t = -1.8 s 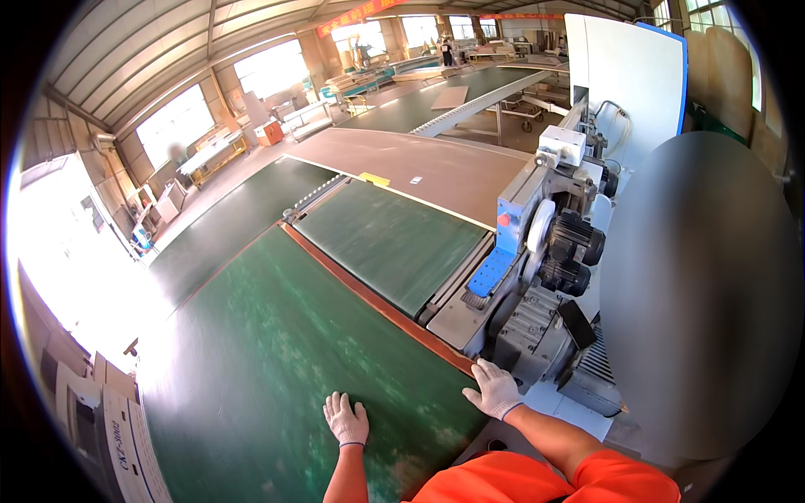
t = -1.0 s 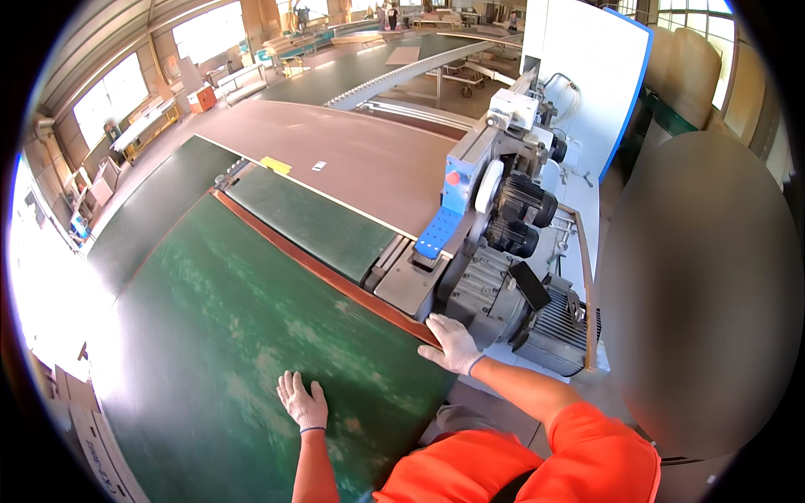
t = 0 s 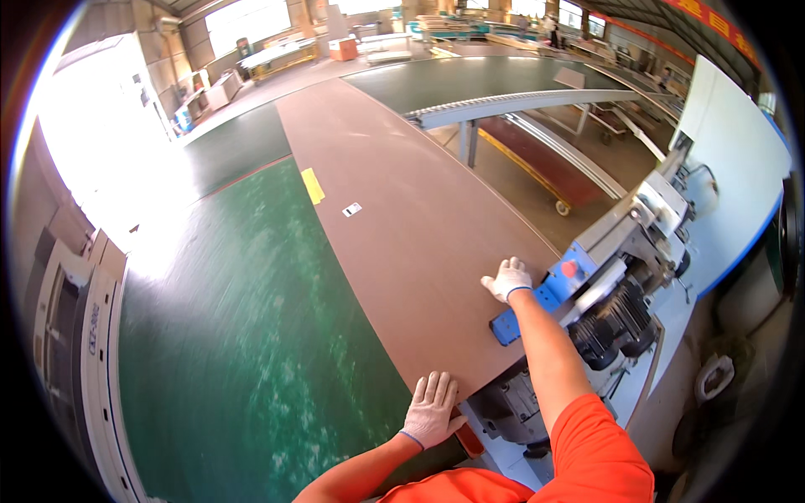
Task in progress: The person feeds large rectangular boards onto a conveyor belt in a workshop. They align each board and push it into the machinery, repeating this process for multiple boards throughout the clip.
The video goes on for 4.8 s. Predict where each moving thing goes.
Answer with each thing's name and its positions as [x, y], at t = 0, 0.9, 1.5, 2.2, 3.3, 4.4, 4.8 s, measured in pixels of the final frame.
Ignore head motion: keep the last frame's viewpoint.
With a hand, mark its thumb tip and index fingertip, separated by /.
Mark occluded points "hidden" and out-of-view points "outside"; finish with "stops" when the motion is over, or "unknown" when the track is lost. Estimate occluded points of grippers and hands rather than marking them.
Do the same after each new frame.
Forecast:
large brown board with yellow tape: [402, 220] [294, 245] [144, 302] [162, 205] stops
left hand: [465, 416]/[452, 381] [422, 472]/[415, 440] [291, 495]/[274, 472] [229, 450]/[213, 432] [275, 447]/[261, 431] [258, 415]/[249, 398] [254, 422]/[245, 406]
right hand: [484, 279]/[508, 261] [449, 262]/[488, 237] [237, 382]/[251, 362] [249, 449]/[249, 426] [372, 490]/[368, 468] [336, 494]/[325, 475] [325, 500]/[314, 481]

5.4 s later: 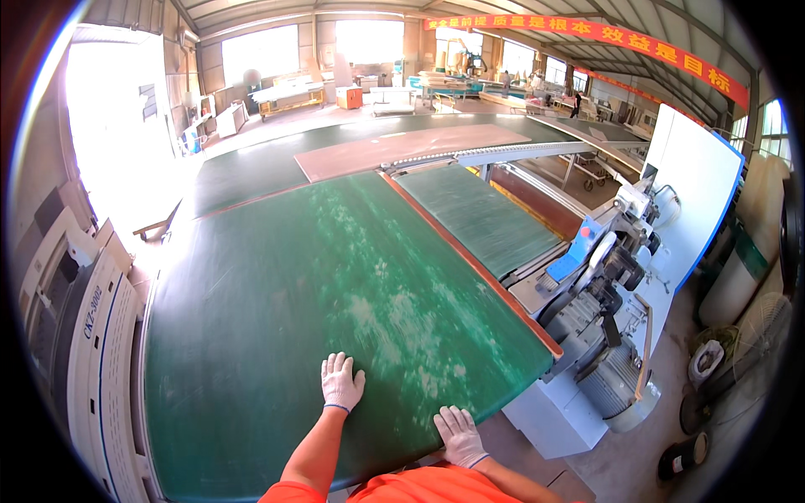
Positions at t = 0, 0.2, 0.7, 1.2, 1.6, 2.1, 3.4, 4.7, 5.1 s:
right hand: [435, 450]/[437, 417] [435, 450]/[436, 419] [426, 451]/[438, 417] [432, 442]/[445, 414] [436, 437]/[448, 412] [439, 434]/[452, 410] [443, 431]/[454, 409] stops

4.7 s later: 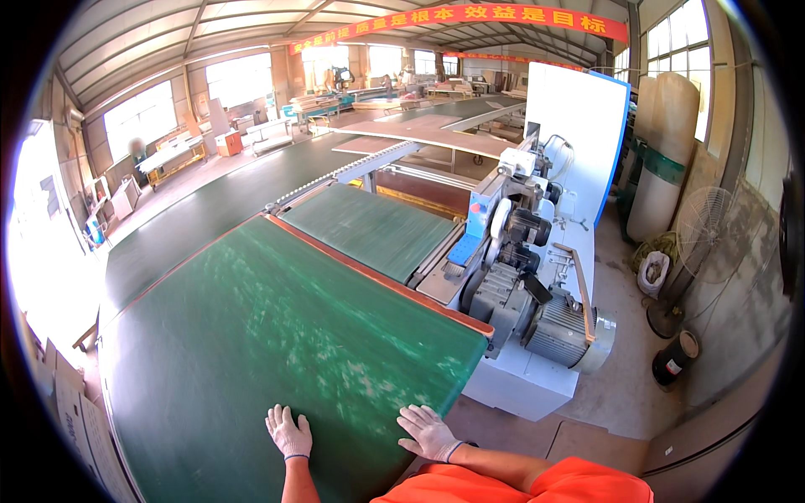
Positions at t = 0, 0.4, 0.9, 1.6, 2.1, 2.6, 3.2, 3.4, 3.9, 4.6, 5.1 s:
right hand: [401, 442]/[401, 419] [402, 441]/[402, 418] [403, 442]/[403, 419] [388, 443]/[388, 418] [374, 425]/[375, 403] [391, 449]/[390, 426] [416, 451]/[415, 430] [412, 447]/[411, 426] [396, 439]/[396, 417] [385, 425]/[384, 400] [423, 364]/[425, 340]

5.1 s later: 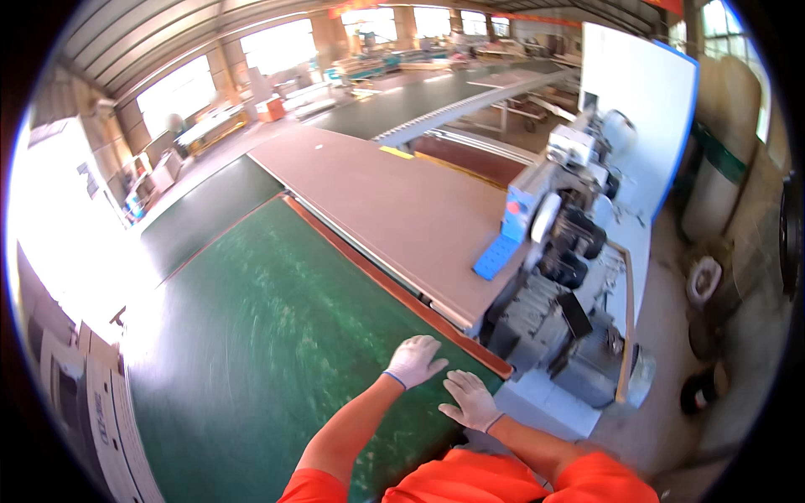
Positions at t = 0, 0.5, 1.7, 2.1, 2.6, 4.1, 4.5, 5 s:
large brown board with yellow tape: [390, 207] [360, 217] [292, 293] [126, 365] [186, 301] stops
left hand: [444, 362]/[436, 345] [445, 370]/[438, 357] [396, 448]/[381, 444] outside outside/[299, 493] outside outside outside
right hand: [441, 407]/[447, 381] [457, 304]/[464, 278] [426, 284]/[447, 262] [229, 456]/[226, 436] [315, 480]/[306, 458] [446, 432]/[425, 419] [428, 404]/[431, 387] [474, 364]/[511, 344]

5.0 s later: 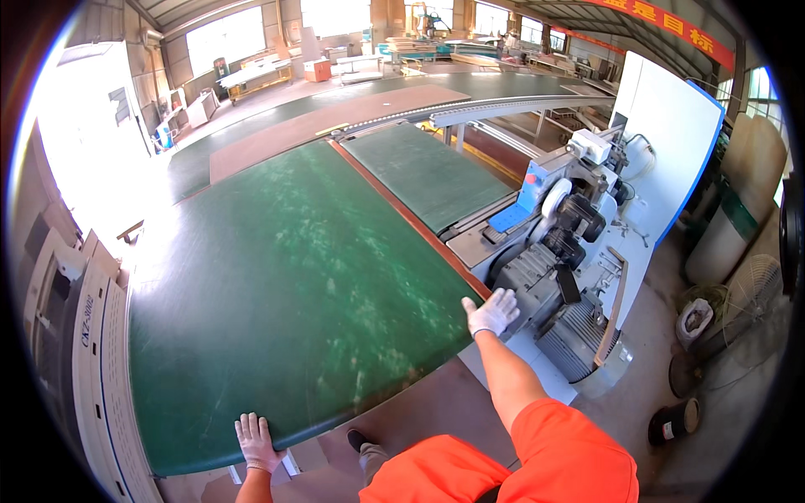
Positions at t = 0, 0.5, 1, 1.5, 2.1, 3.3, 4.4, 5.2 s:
right hand: [465, 301]/[501, 291] [500, 296]/[498, 306] stops

